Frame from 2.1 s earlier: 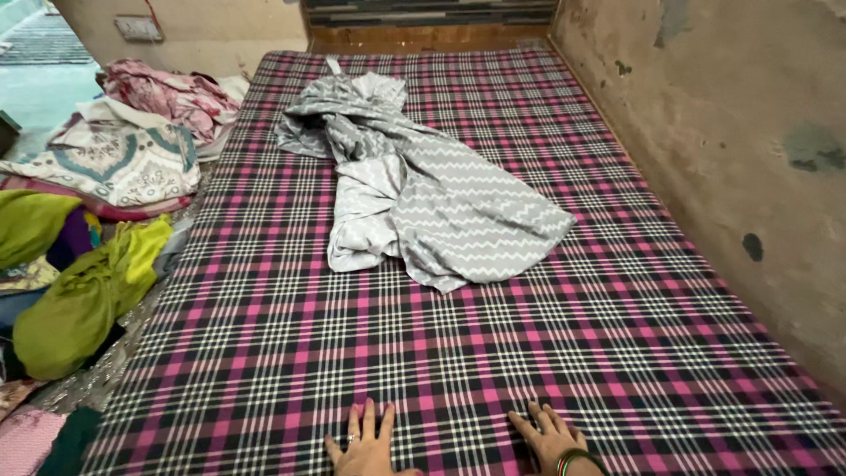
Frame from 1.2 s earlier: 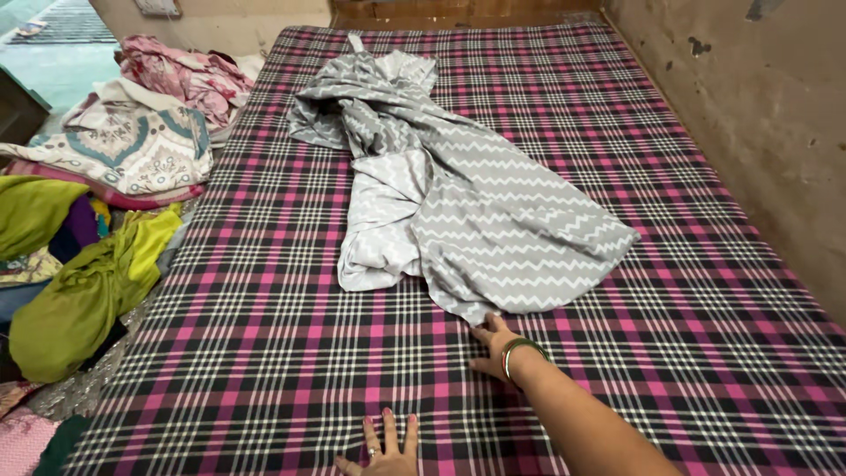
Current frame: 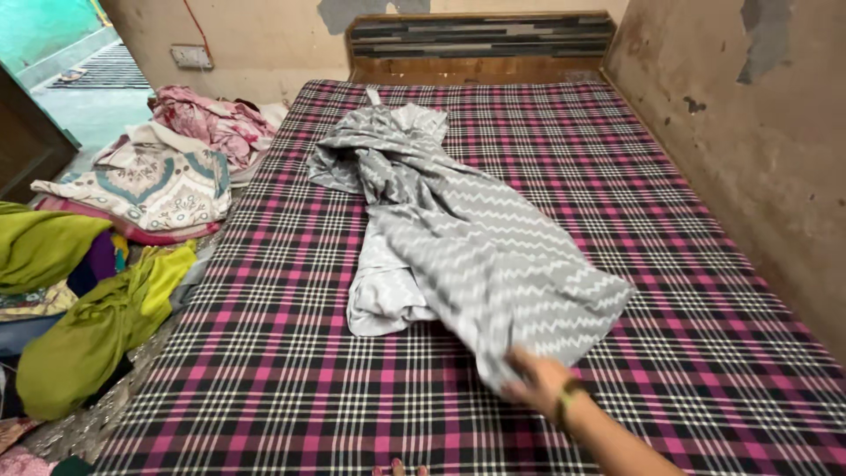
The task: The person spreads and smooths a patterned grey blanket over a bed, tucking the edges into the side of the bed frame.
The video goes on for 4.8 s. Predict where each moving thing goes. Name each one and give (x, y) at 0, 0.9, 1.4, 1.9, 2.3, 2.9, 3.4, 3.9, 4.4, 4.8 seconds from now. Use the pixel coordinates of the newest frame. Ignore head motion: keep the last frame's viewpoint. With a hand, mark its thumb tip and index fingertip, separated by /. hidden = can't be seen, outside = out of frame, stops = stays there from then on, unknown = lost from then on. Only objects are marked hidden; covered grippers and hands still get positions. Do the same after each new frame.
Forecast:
grey zigzag-patterned blanket: (452, 235) (473, 252) (474, 295) (462, 352) (494, 387) (533, 372) (546, 363) (652, 406) (716, 460) (630, 461)
left hand: outside/(422, 441) (534, 446)/(533, 442) (216, 438)/(227, 428) outside outside outside outside outside outside outside
right hand: (507, 387)/(507, 361) (627, 445)/(617, 418) (838, 390)/(824, 351) (748, 408)/(735, 398) outside outside outside outside outside outside

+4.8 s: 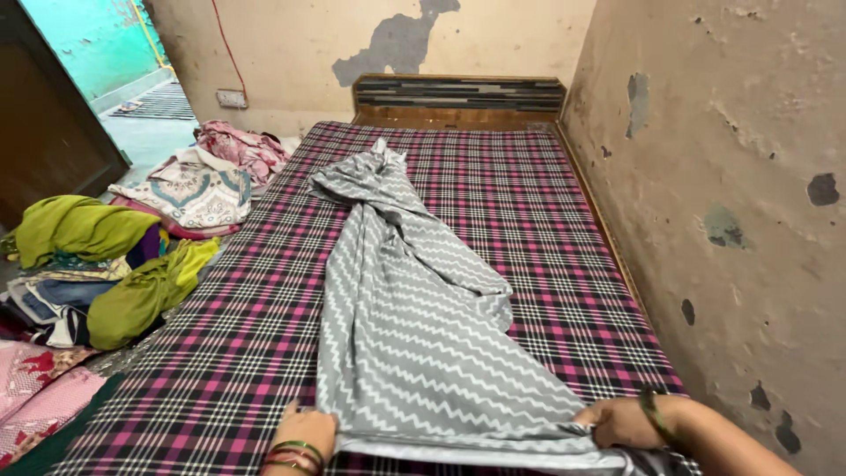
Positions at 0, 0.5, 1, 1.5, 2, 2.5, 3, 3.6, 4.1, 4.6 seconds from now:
grey zigzag-patterned blanket: (416, 317) (423, 284) (441, 279) (449, 298) (439, 281) (416, 310) (402, 325) (371, 323) (358, 327) (353, 323)
left hand: (324, 430)/(322, 434) (464, 367)/(451, 368) (377, 367)/(378, 378) (362, 299)/(330, 291) (484, 422)/(486, 396) (296, 386)/(291, 396) (234, 397)/(235, 393) (328, 404)/(351, 409) (107, 365)/(100, 368) outside/(270, 443)
right hand: (599, 450)/(566, 455) (465, 400)/(460, 383) (530, 333)/(520, 344) (529, 458)/(513, 442) (497, 401)/(492, 396) (511, 451)/(511, 435) outside/(507, 471) (326, 418)/(327, 396) outside/(444, 435) outside/(425, 443)

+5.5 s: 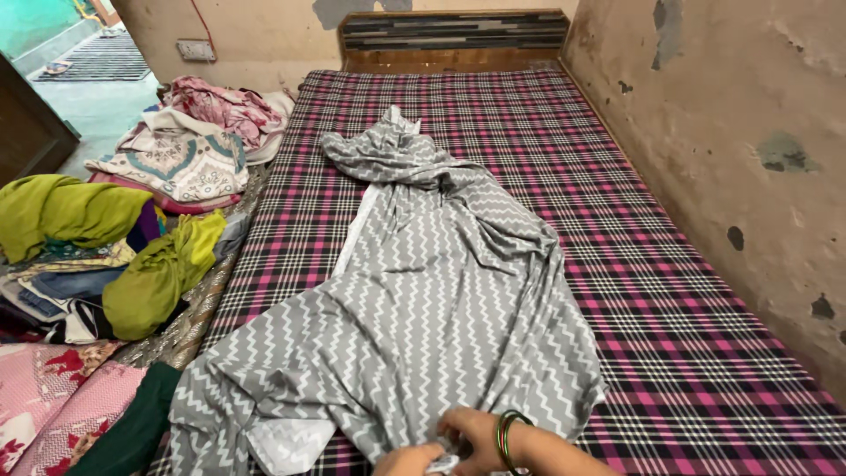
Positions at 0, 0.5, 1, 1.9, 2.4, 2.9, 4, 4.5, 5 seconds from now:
grey zigzag-patterned blanket: (430, 297) (422, 305) (429, 303) (485, 236) (468, 246) (491, 263) (527, 256) (555, 237) (559, 218)
left hand: (437, 466)/(439, 450) outside/(394, 471) (420, 458)/(408, 460) (364, 343)/(353, 351) (489, 326)/(478, 326) (584, 361)/(553, 316) (547, 365)/(527, 355) (531, 292)/(525, 288) (556, 323)/(539, 289)
right hand: outside/(443, 437) (541, 456)/(533, 415) (556, 449)/(535, 415) (685, 173)/(668, 170) (631, 146)/(634, 118) (680, 206)/(680, 191) (569, 349)/(554, 344) (694, 262)/(706, 212) (607, 272)/(589, 282)

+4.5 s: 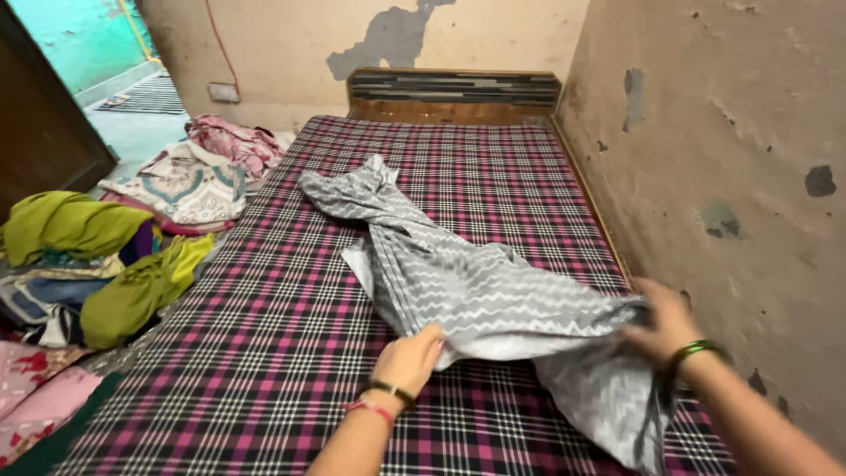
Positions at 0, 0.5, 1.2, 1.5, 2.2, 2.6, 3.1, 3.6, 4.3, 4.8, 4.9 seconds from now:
grey zigzag-patterned blanket: (476, 288) (463, 271) (469, 320) (463, 330) (432, 158) (457, 264) (493, 401) (502, 412) (480, 299) (470, 312) (467, 306)
left hand: (440, 343)/(439, 338) (460, 378)/(447, 340) (326, 387)/(331, 380) (316, 372)/(312, 375) (279, 100)/(269, 59) (274, 346)/(282, 314) outside outside/(300, 468) (388, 348)/(385, 326) (370, 310)/(367, 312) (377, 320)/(375, 318)
right hand: (618, 324)/(631, 273) (490, 330)/(475, 339) (594, 423)/(592, 407) (560, 424)/(563, 439) (603, 128)/(594, 134) (657, 322)/(654, 328) outside outside (390, 308)/(412, 305) (372, 364)/(359, 356) (361, 341)/(354, 325)

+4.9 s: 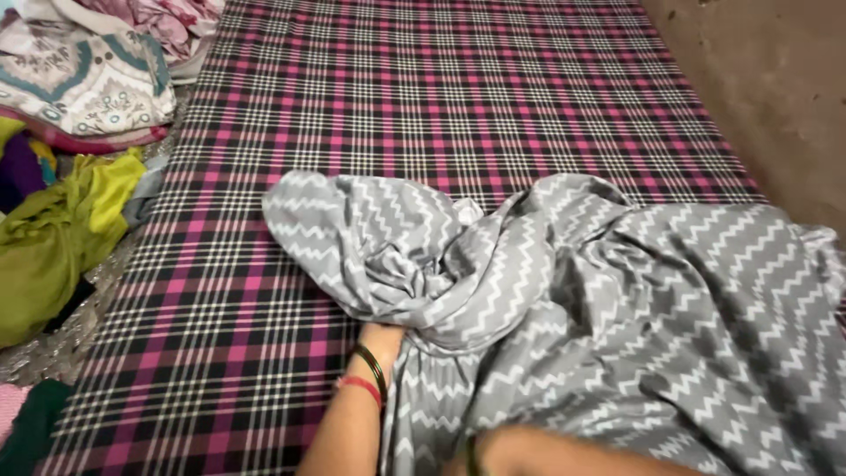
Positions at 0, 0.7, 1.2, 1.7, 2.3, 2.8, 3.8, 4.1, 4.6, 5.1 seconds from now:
grey zigzag-patterned blanket: (562, 311) (510, 273) (561, 259) (549, 245) (535, 230) (552, 183) (567, 271) (518, 283) (537, 287) (488, 264)
left hand: (403, 309)/(396, 299) (327, 355)/(322, 356) (479, 378)/(490, 362) (371, 290)/(333, 251) (384, 281)/(333, 231) (399, 306)/(368, 251) (391, 165)/(360, 129) (278, 156)/(220, 162) (481, 254)/(475, 219) (439, 325)/(398, 270)
right hand: (423, 411)/(400, 371) (592, 13)/outside (442, 281)/(457, 254) (525, 281)/(542, 275) (378, 233)/(377, 182) (372, 101)/(386, 53) (574, 169)/(564, 164) (556, 247)/(561, 217) (491, 342)/(484, 325) (518, 225)/(543, 184)

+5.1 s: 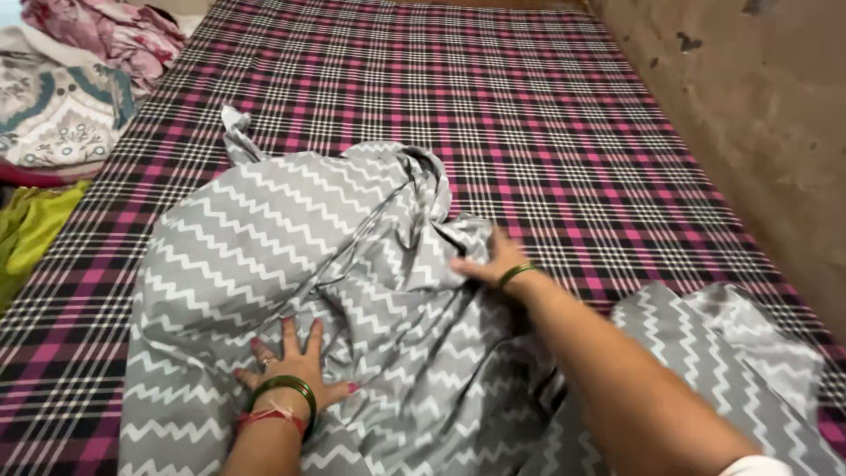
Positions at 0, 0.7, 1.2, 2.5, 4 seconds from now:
grey zigzag-patterned blanket: (423, 317) (437, 285) (446, 312) outside outside
left hand: (353, 391)/(316, 323) (342, 391)/(314, 321) (332, 430)/(323, 381) outside outside
right hand: (456, 273)/(489, 228) (573, 171)/(620, 110) (575, 390)/(602, 347) outside (124, 227)/(131, 219)

